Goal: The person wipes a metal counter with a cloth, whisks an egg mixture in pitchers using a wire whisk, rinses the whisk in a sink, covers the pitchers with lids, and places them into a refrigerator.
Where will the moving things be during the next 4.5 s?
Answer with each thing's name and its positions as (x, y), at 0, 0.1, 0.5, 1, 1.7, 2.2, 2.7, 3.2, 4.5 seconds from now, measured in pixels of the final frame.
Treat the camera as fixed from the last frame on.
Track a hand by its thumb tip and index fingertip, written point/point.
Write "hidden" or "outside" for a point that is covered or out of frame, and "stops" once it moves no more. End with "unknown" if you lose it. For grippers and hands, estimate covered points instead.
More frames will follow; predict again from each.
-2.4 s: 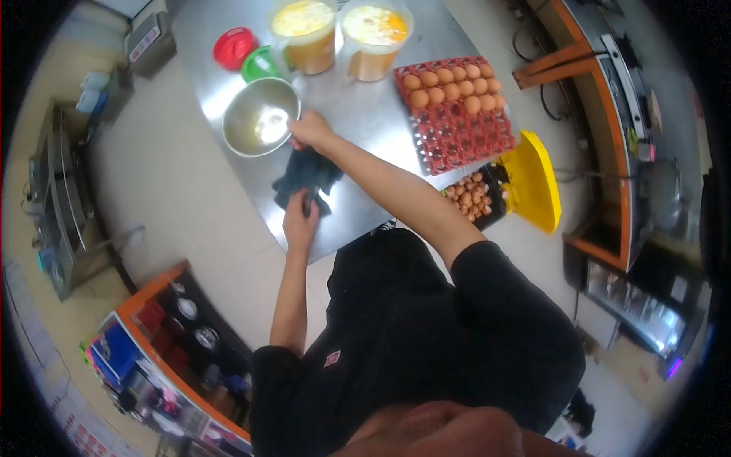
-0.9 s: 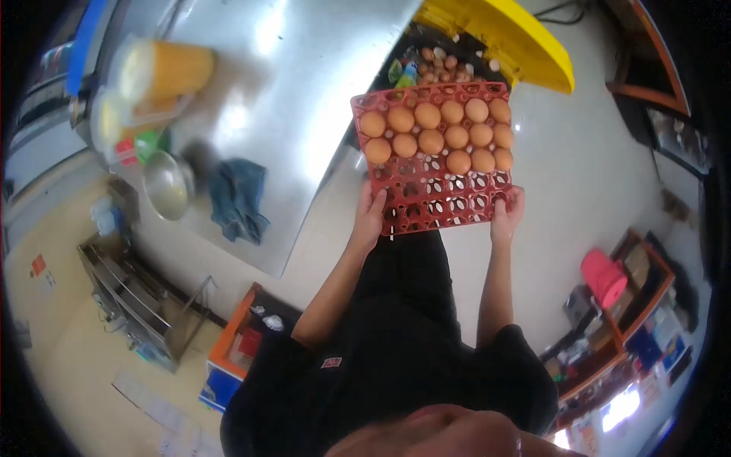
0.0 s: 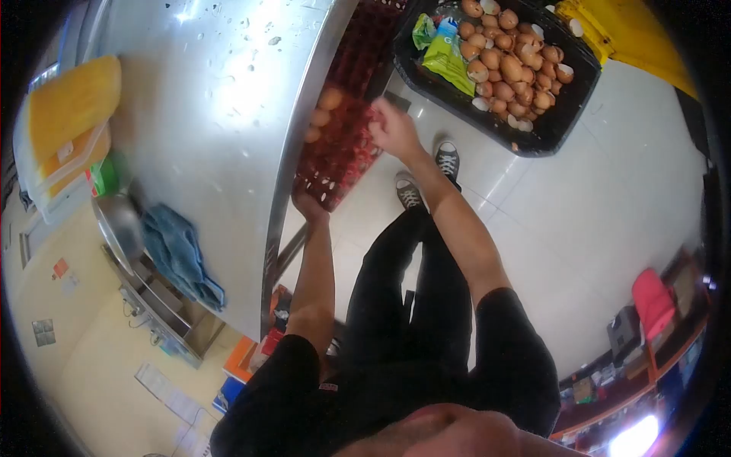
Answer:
blue cloth: (179, 256) (179, 256) (179, 256) (179, 256) (167, 283) (144, 318) (159, 140) outside outside
left hand: (301, 178)/(307, 168) (295, 172)/(302, 165) (290, 168)/(295, 162) (321, 201)/(326, 190) (144, 327)/(142, 321) (81, 357)/(76, 343) (205, 315)/(194, 305) (205, 318)/(193, 309) (206, 309)/(189, 301)
right hand: (376, 126)/(375, 112) (355, 109)/(354, 96) (329, 98)/(324, 79) (394, 117)/(397, 106) (161, 303)/(149, 296) (115, 356)/(69, 330) (124, 173)/(105, 144) outside unknown

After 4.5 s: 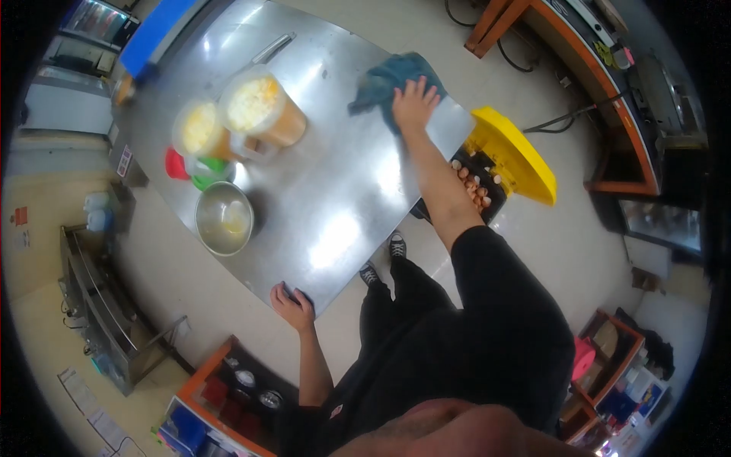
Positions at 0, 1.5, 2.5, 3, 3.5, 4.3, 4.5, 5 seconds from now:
blue cloth: (394, 87) (340, 219) (365, 111) stops
steel mixing bowl: (225, 218) (229, 234) (230, 232) (230, 232) (230, 232) (139, 160) (162, 105) (182, 104)
wire whisk: (270, 51) (270, 51) (270, 51) (270, 51) (270, 51) (270, 51) (270, 51) (268, 74)
yellow bin lid: (516, 155) (516, 155) (526, 157) (520, 170) (454, 207) stops
left hand: (295, 291)/(282, 285) (229, 264)/(228, 258) (269, 296)/(263, 289) (269, 296)/(263, 289) (221, 283)/(222, 276) (136, 192)/(140, 191) (152, 132)/(157, 132) (174, 123)/(177, 129)
right hand: (397, 91)/(409, 82) (352, 229)/(349, 220) (505, 102)/(513, 93) (495, 122)/(506, 113) (374, 203)/(370, 198) (433, 120)/(431, 117) (343, 52)/(340, 47) (283, 56)/(276, 47)

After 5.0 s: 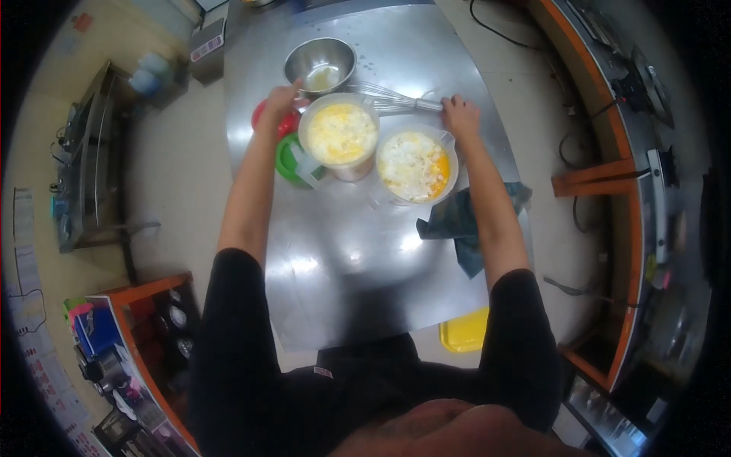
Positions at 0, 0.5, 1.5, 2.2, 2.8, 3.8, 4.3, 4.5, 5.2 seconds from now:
clear pitcher of egg mixture: (415, 167) (415, 167) (390, 229) (396, 277) (379, 274) (387, 283) (380, 276) (386, 281) (396, 275)
wire whisk: (409, 102) (479, 101) (448, 213) (441, 258) (449, 271) (444, 281) (403, 301) (423, 277) (444, 269)
left hand: (299, 81)/(295, 86) (387, 205)/(370, 184) (353, 263)/(362, 261) (335, 305)/(345, 310) (316, 297)/(325, 313) (327, 310)/(336, 318) (324, 303)/(333, 313) (325, 309)/(334, 319) (335, 298)/(340, 304)
right hand: (445, 111)/(446, 96) (519, 109)/(518, 104) (493, 317)/(499, 296) (413, 295)/(427, 328) (398, 301)/(406, 335) (453, 346)/(445, 372) (341, 367)/(361, 367) (378, 352)/(400, 369) (450, 293)/(448, 324)

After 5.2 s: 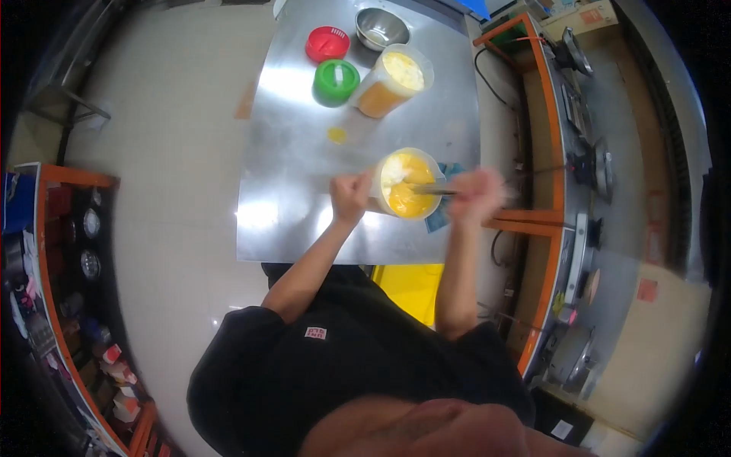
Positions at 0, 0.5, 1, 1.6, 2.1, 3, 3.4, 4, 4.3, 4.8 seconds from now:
wire whisk: (445, 189) (429, 192) (434, 196) (437, 187) (445, 202) (448, 208) (431, 200) (437, 190) (457, 190) (444, 193)
left hand: (365, 176)/(358, 190) (364, 168)/(356, 184) (358, 170)/(354, 192) (364, 169)/(357, 194) (364, 170)/(360, 196) (366, 171)/(363, 200) (370, 177)/(366, 200) (370, 162)/(368, 188) stops
right hand: (489, 167)/(484, 189) (477, 165)/(469, 187) (460, 175)/(461, 199) (489, 164)/(479, 171) (480, 182)/(476, 207) (489, 189)/(483, 206) (485, 173)/(480, 197) (483, 177)/(475, 194) (511, 171)/(506, 189) (461, 184)/(462, 208)

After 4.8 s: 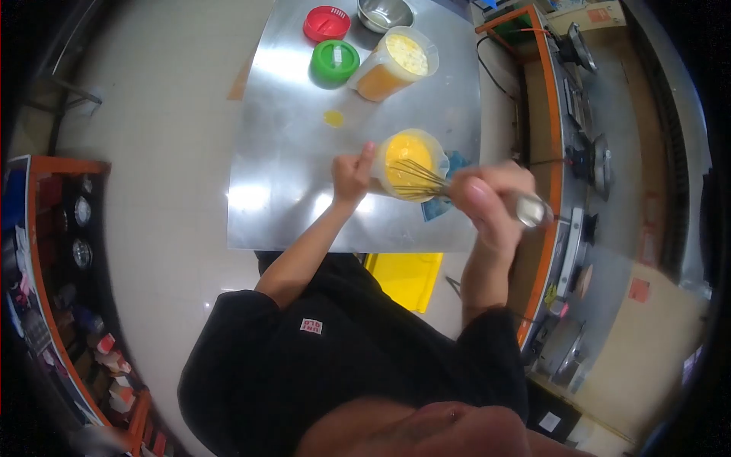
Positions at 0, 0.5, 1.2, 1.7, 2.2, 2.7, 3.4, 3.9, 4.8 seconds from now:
clear pitcher of egg mixture: (409, 165) (406, 160) (406, 161) (413, 168) (413, 169) (419, 173) (415, 166) (427, 143) (421, 142)
wire whisk: (455, 191) (442, 154) (468, 165) (450, 168) (451, 175) (480, 174) (469, 170) (532, 162) (527, 177)
left hand: (368, 146)/(361, 175) (360, 137)/(357, 169) (365, 138)/(360, 168) (375, 142)/(369, 169) (379, 147)/(375, 173) (376, 132)/(374, 158) (379, 136)/(374, 162) (400, 126)/(399, 151) (387, 43)/(380, 68)
right hand: (476, 184)/(473, 208) (460, 123)/(460, 146) (498, 132)/(497, 148) (502, 150)/(500, 169) (499, 156)/(497, 172) (508, 138)/(506, 154) (506, 150)/(505, 168) (593, 154)/(580, 178) (581, 184)/(563, 204)

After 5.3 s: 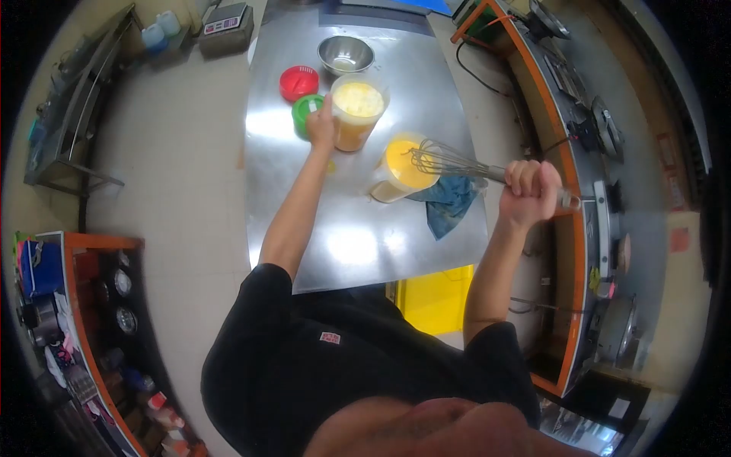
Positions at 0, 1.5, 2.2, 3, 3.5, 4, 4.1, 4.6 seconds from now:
clear pitcher of egg mixture: (355, 112) (324, 214) (312, 237) (317, 237) (325, 232) (326, 225) stops
wire whisk: (489, 171) (336, 221) (301, 250) (301, 246) (315, 231) (305, 228) (308, 226) (334, 223)
left hand: (329, 97)/(335, 117) (272, 215)/(277, 242) (261, 236)/(270, 260) (264, 229)/(268, 254) (272, 227)/(277, 252) (275, 213)/(285, 233) (271, 206)/(282, 226) (270, 210)/(282, 225)
right hand: (549, 167)/(538, 192) (398, 190)/(403, 226) (330, 217)/(346, 249) (335, 211)/(348, 243) (349, 198)/(351, 229) (332, 192)/(340, 220) (338, 189)/(348, 218) (379, 190)/(376, 219)

